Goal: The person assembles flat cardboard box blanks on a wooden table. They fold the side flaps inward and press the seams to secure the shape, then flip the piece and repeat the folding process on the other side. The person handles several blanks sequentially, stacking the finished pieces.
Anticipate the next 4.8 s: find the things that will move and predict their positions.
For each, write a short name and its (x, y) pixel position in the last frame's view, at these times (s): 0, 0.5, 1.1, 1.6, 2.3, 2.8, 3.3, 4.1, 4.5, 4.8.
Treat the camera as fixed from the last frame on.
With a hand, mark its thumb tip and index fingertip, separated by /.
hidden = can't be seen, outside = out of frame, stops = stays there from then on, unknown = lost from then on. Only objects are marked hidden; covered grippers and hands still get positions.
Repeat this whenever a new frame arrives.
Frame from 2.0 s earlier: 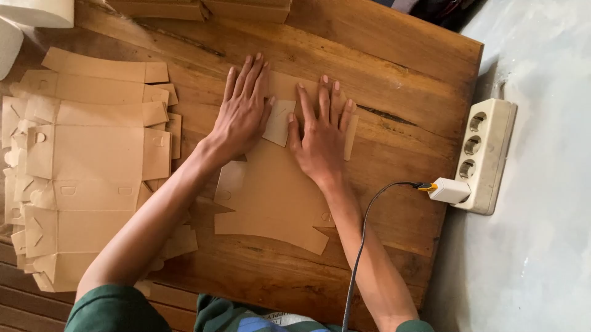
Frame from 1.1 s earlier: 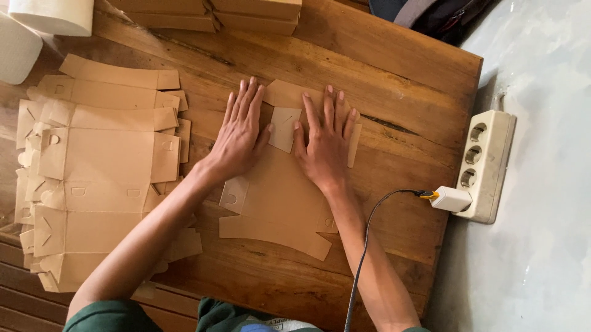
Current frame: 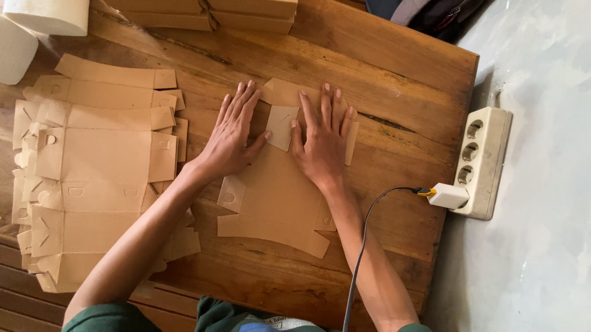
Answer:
die-cut cardboard box blank: (285, 169) (285, 169) (286, 169) (286, 168) (304, 84) (309, 136) (278, 120) stops
left hand: (269, 138)/(260, 92) (273, 116)/(264, 74) (270, 111)/(264, 71) (281, 152)/(260, 93) (260, 58)/(274, 46) (278, 178)/(283, 169) (246, 199)/(270, 172) (308, 152)/(309, 104) stops
right hand: (295, 122)/(302, 93) (295, 122)/(301, 93) (295, 121)/(302, 92) (320, 111)/(316, 96) (262, 168)/(242, 173) (343, 114)/(330, 125) (345, 109)/(336, 123) (324, 116)/(318, 103) (323, 135)/(323, 111) (321, 156)/(332, 128)

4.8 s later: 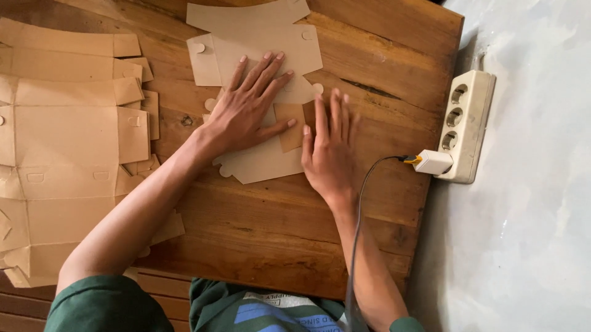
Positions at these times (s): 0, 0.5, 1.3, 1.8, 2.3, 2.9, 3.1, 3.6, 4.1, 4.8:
right hand: (308, 127)/(319, 96) (304, 117)/(330, 83) (304, 132)/(329, 98) (303, 122)/(327, 88) (305, 107)/(320, 77) (261, 48)/(275, 6) (359, 11)/outside (320, 103)/(332, 69) (305, 121)/(329, 80) (302, 125)/(328, 80)

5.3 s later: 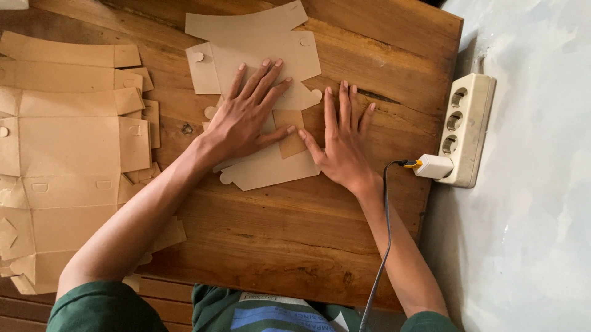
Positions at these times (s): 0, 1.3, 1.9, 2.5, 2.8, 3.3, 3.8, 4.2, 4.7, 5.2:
left hand: (295, 129)/(290, 79) (296, 129)/(290, 78) (294, 129)/(290, 79) (294, 129)/(289, 79) (295, 130)/(289, 79) (294, 129)/(289, 79) (294, 128)/(288, 80) (281, 102)/(283, 69) (197, 125)/(195, 116) (208, 140)/(205, 134)
right hand: (301, 131)/(330, 87) (304, 144)/(335, 99) (295, 109)/(329, 67) (301, 137)/(335, 95) (303, 142)/(336, 101) (300, 121)/(338, 85) (299, 117)/(334, 83) (301, 146)/(310, 101) (282, 154)/(264, 115) (288, 159)/(266, 119)

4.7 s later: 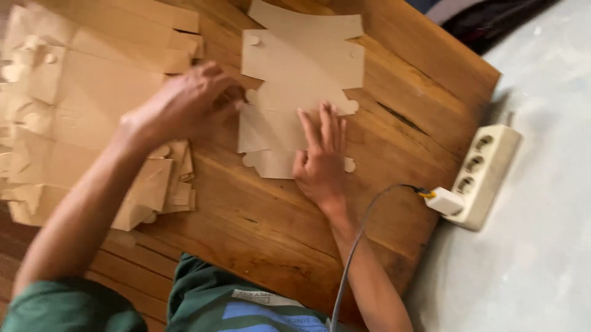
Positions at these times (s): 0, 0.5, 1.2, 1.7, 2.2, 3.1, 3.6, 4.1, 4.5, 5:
die-cut cardboard box blank: (300, 96) (303, 98) (304, 96) (305, 96) (315, 98) (330, 98) stops
left hand: (237, 103)/(236, 94) (242, 121)/(239, 114) (255, 109)/(247, 108) (281, 155)/(283, 114) (287, 139)/(272, 88) (294, 124)/(275, 78) (294, 130)/(271, 76) (302, 108)/(305, 66) (294, 142)/(296, 72) (293, 137)/(299, 74)
right hand: (307, 153)/(301, 111) (311, 158)/(301, 116) (310, 152)/(302, 115) (288, 144)/(302, 114) (295, 145)/(309, 115) (306, 142)/(327, 113) stops

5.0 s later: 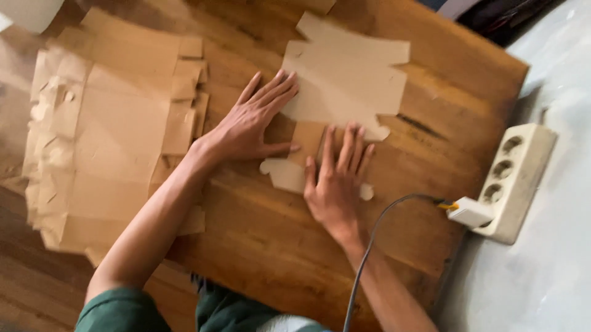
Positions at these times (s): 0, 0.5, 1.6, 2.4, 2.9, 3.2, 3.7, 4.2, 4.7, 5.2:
left hand: (297, 154)/(298, 89) (306, 136)/(300, 86) (305, 140)/(300, 88) (297, 157)/(301, 88) (302, 146)/(299, 85) (307, 121)/(296, 80) (297, 160)/(300, 88) (299, 144)/(299, 87) (304, 124)/(299, 85) (294, 151)/(299, 87)

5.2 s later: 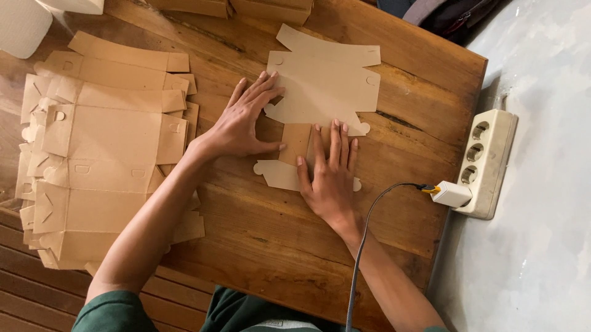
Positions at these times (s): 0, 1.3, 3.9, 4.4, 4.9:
left hand: (285, 151)/(284, 91) (287, 139)/(283, 86) (296, 125)/(285, 83) stops

